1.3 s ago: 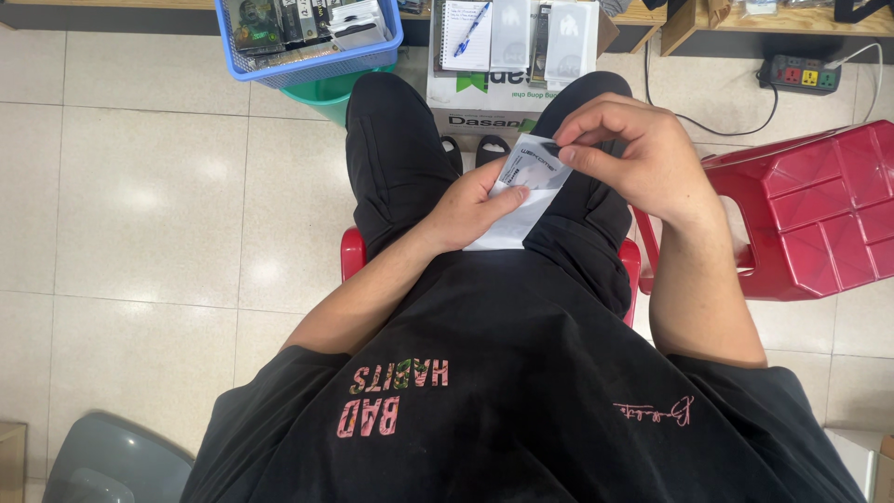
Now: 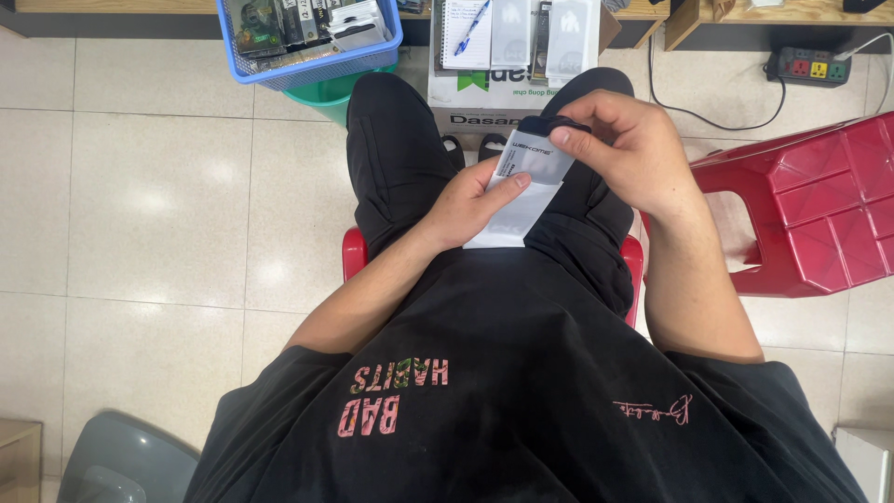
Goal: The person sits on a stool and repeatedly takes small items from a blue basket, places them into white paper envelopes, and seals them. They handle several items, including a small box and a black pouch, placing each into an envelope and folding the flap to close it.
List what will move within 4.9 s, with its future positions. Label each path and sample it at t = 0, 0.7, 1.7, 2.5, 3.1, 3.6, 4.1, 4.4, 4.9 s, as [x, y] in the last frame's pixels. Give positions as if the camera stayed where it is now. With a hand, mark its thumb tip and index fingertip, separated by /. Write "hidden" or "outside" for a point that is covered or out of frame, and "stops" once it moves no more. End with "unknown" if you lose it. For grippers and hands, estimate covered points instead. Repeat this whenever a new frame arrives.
white paper envelope: [508, 214] [508, 214] [497, 195] [492, 201] hidden hidden hidden hidden hidden
translucent printed sleeve: [529, 168] [527, 166] [576, 109] [524, 146] [515, 161] [512, 176] [517, 183] [516, 194] [505, 186]
black glass screen protector: [548, 130] [548, 127] [582, 92] [530, 128] [520, 142] [523, 127] [521, 166] [520, 189] [510, 178]
left hand: [527, 184]/[544, 177] [526, 185]/[543, 177] [480, 118]/[552, 136] [464, 147]/[535, 155] [484, 141]/[548, 147] [492, 144]/[549, 165] [491, 150]/[554, 163] [497, 156]/[569, 194] [482, 147]/[545, 183]
right hand: [556, 140]/[558, 135] [542, 158]/[547, 126] [638, 20]/outside [541, 102]/[542, 82] [524, 117]/[528, 92] [550, 63]/[549, 63] unknown

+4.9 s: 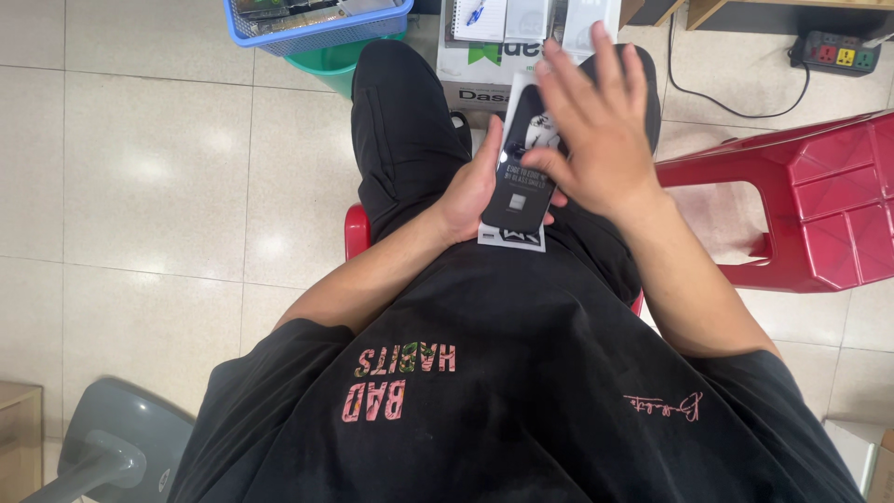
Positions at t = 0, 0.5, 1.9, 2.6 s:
translucent printed sleeve: [520, 168] [479, 102] [461, 72] [489, 73]
black glass screen protector: [525, 159] [484, 82] [464, 66] [493, 76]
left hand: [498, 125]/[561, 166] [431, 73]/[526, 85] [411, 65]/[503, 47] [445, 72]/[519, 66]
right hand: [523, 169]/[539, 71] [479, 262]/[467, 160] [485, 210]/[479, 105] [476, 203]/[466, 89]

